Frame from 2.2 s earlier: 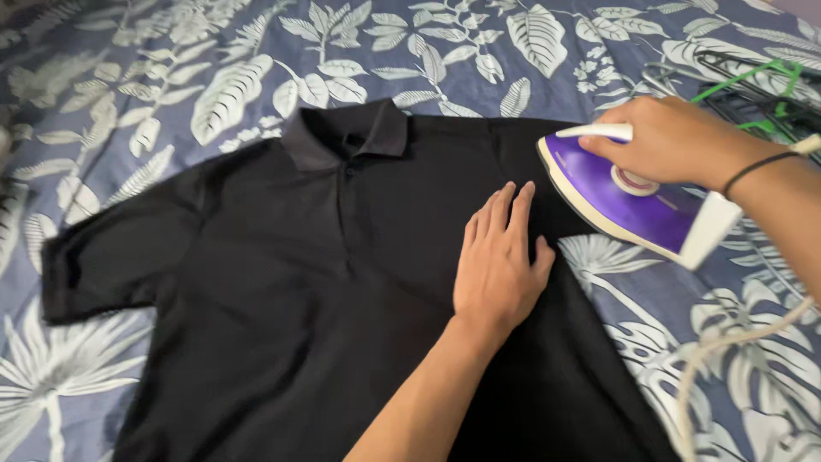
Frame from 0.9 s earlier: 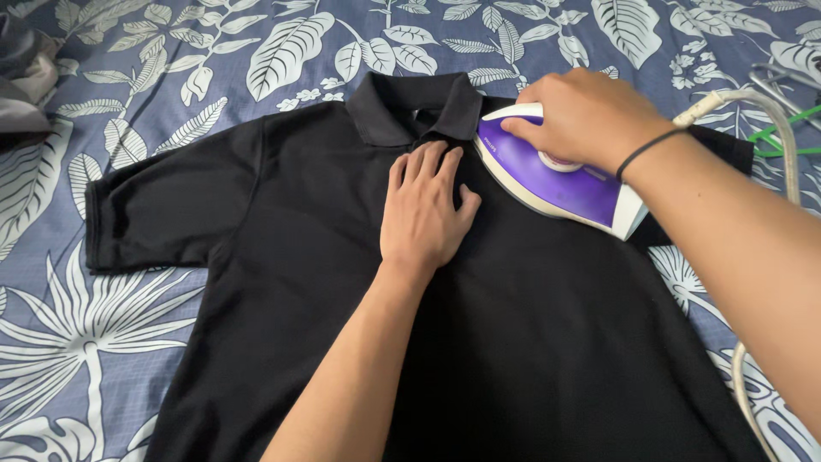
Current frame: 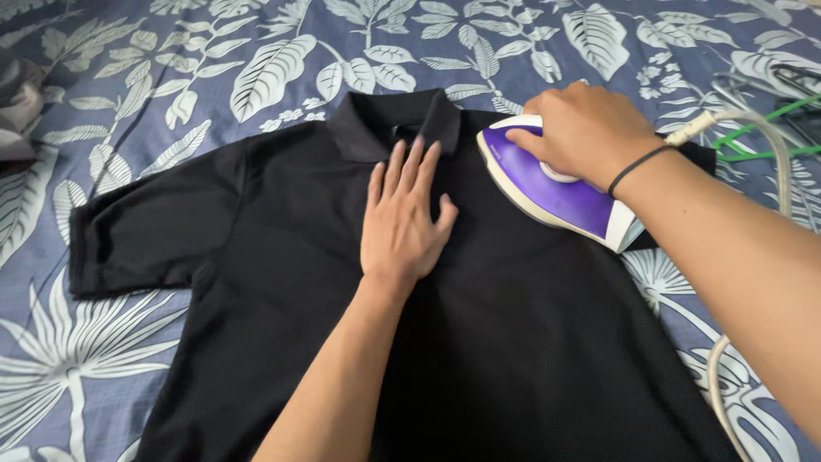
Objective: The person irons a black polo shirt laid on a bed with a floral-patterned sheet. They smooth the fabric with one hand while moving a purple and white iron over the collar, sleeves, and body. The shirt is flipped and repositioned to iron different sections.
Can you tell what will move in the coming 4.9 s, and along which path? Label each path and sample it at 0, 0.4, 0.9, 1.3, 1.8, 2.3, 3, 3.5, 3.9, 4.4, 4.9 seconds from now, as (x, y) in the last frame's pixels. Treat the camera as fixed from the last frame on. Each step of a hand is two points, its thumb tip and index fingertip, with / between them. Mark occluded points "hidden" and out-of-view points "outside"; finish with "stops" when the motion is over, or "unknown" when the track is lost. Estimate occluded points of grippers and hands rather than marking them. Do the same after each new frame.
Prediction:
purple and white iron: (559, 184) (616, 173) (695, 185) (624, 203) (554, 223) (542, 339) (482, 240) (500, 293) (478, 290) (458, 279) (413, 293)
left hand: (446, 197)/(430, 140) (448, 193)/(426, 147) (446, 192)/(424, 147) (392, 179)/(379, 168) (383, 184)/(378, 188) (414, 313)/(399, 259) (403, 314)/(389, 260) (398, 316)/(383, 268) (389, 311)/(377, 273) (373, 310)/(365, 276) (223, 310)/(182, 263)
right hand: (513, 135)/(533, 116) (572, 121)/(595, 103) (645, 133)/(656, 128) (559, 161)/(562, 158) (475, 194)/(484, 194) (469, 277)/(480, 252) (433, 181)/(450, 172) (439, 232)/(451, 221) (420, 230)/(435, 218) (394, 225)/(410, 217) (350, 230)/(382, 220)

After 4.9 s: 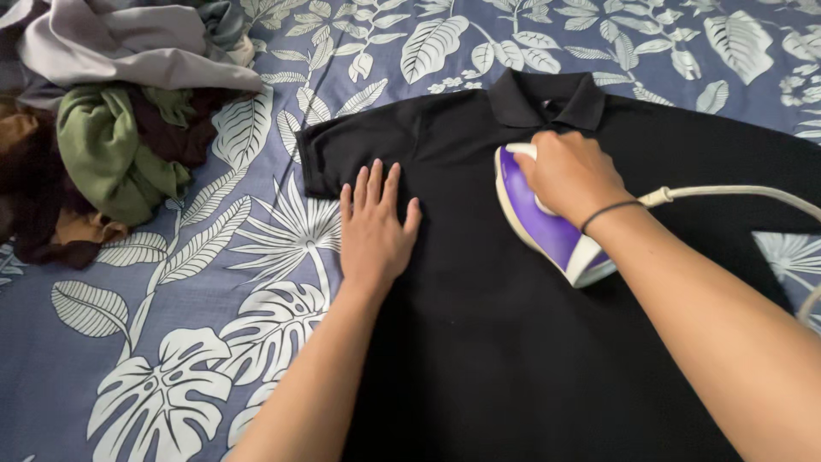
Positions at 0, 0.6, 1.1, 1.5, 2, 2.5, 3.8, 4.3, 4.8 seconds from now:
purple and white iron: (554, 214) (538, 188) (526, 242) (500, 254) (494, 248) (497, 255) (507, 275) (535, 162) (506, 140)
left hand: (415, 201)/(392, 163) (392, 196)/(375, 204) (396, 218)/(380, 230) (388, 224)/(375, 222) (383, 225)/(373, 227) (385, 221)/(372, 239) (393, 233)/(374, 235) (448, 141)/(453, 115) (440, 134)/(427, 101)
right hand: (517, 157)/(537, 157) (498, 137)/(510, 139) (478, 187)/(486, 191) (455, 204)/(469, 197) (454, 201)/(466, 195) (455, 210)/(474, 205) (462, 224)/(480, 220) (504, 103)/(508, 101) (486, 86)/(495, 90)

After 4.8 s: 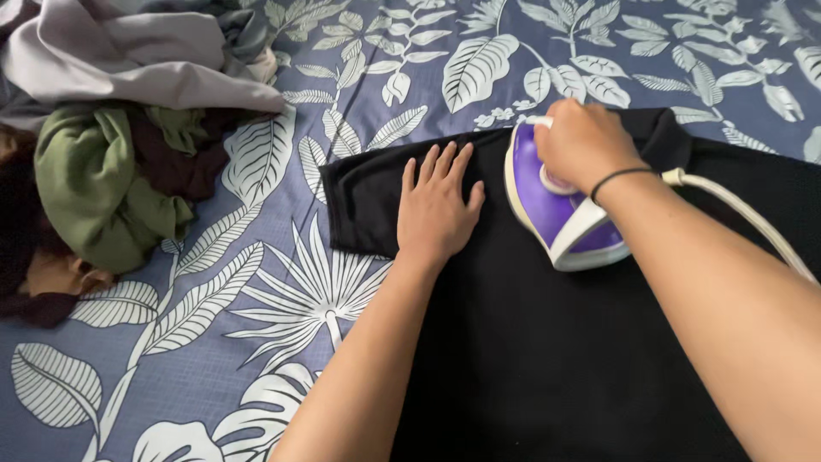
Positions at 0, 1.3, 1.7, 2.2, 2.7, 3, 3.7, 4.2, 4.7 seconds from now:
purple and white iron: (564, 195) (568, 203) (547, 232) (515, 197) (500, 225) (460, 240) (395, 205) (442, 229) (468, 229)
left hand: (481, 186)/(466, 143) (473, 187)/(456, 145) (399, 196)/(370, 155) (340, 193)/(307, 165) (320, 188)/(314, 184) (312, 192)/(304, 166) (310, 195)/(293, 162) (309, 231)/(263, 177) (286, 258)/(230, 192)
right hand: (543, 128)/(552, 132) (529, 140)/(536, 141) (496, 171)/(498, 174) (476, 141)/(488, 139) (439, 175)/(449, 176) (390, 195)/(399, 189) (331, 168)/(350, 156) (374, 201)/(425, 187) (410, 200)/(469, 210)

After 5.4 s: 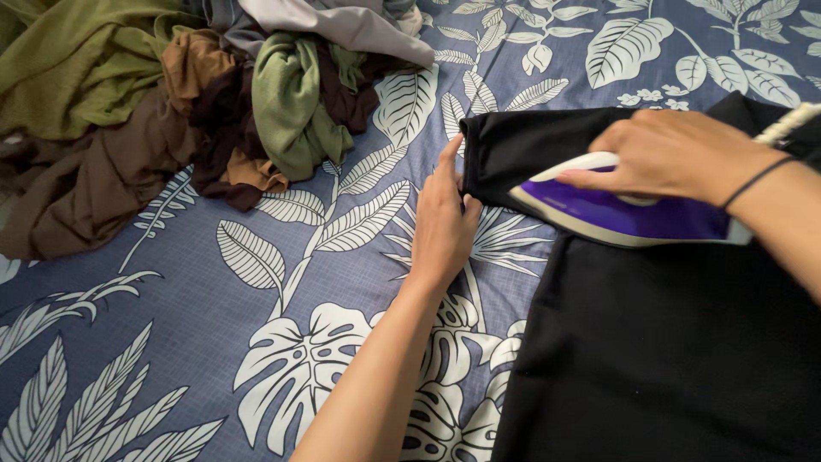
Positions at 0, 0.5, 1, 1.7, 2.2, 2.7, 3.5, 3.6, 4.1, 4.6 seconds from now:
purple and white iron: (631, 205) (658, 216) (589, 220) (554, 195) (551, 190) (549, 198) (655, 197) (667, 212) (655, 216) (685, 221)
left hand: (472, 201)/(454, 137) (468, 204)/(453, 141) (482, 195)/(465, 146) (485, 196)/(468, 157) (482, 183)/(477, 133) (481, 175)/(470, 137) (483, 176)/(485, 139) (492, 174)/(498, 138) (560, 191)/(565, 154) (564, 191)/(573, 158)
right hand: (568, 185)/(612, 175) (594, 185)/(654, 201) (521, 182)/(579, 186) (513, 134)/(519, 127) (509, 133)/(515, 127) (509, 145)/(521, 141) (613, 136)/(624, 136) (624, 148)/(630, 146) (617, 160)/(630, 147) (648, 157)/(657, 154)

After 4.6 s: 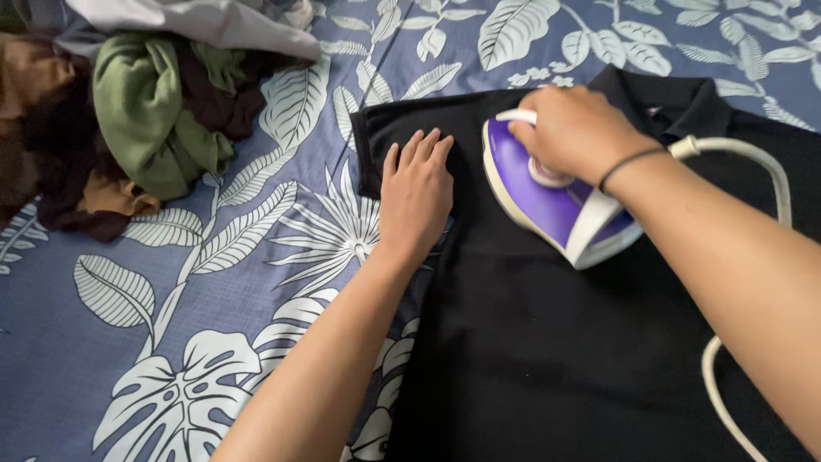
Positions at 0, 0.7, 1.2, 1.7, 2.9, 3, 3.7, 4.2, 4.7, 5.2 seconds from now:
purple and white iron: (557, 187) (590, 174) (599, 193) (677, 313) (772, 227) (773, 216) (797, 278) (765, 225) (810, 275) (809, 231)
left hand: (442, 171)/(445, 135) (521, 167)/(517, 126) (528, 183)/(522, 143) (528, 224)/(521, 176) (605, 128)/(603, 115) (606, 129)/(601, 111) (624, 165)/(637, 131) (657, 158)/(651, 104) (672, 183)/(698, 134) (689, 196)/(693, 145)
right hand: (514, 126)/(525, 122) (556, 113)/(578, 106) (571, 126)/(595, 122) (636, 233)/(657, 232) (741, 152)/(745, 152) (739, 144)/(744, 145) (749, 198)/(742, 193) (734, 151)/(753, 148) (770, 197)/(793, 200) (778, 155)/(790, 154)

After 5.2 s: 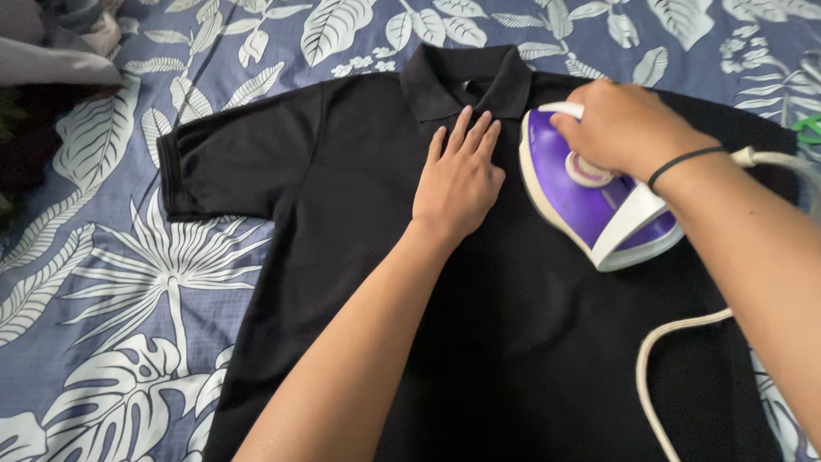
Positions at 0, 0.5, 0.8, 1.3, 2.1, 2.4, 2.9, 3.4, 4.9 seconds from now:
purple and white iron: (594, 186) (594, 218) (583, 154) (590, 155) (585, 151) (634, 159) (722, 202) outside (671, 317)
left hand: (497, 170)/(493, 122) (502, 179)/(492, 131) (503, 177)/(492, 128) (505, 169)/(504, 108) (526, 157)/(513, 116) (528, 155)/(516, 114) (535, 184)/(532, 139) outside (500, 278)/(487, 225)
right hand: (556, 122)/(572, 119) (556, 152)/(579, 149) (554, 94)/(577, 83) (551, 95)/(567, 86) (558, 86)/(584, 89) (608, 96)/(635, 96) (693, 135)/(702, 135) outside (617, 238)/(615, 227)

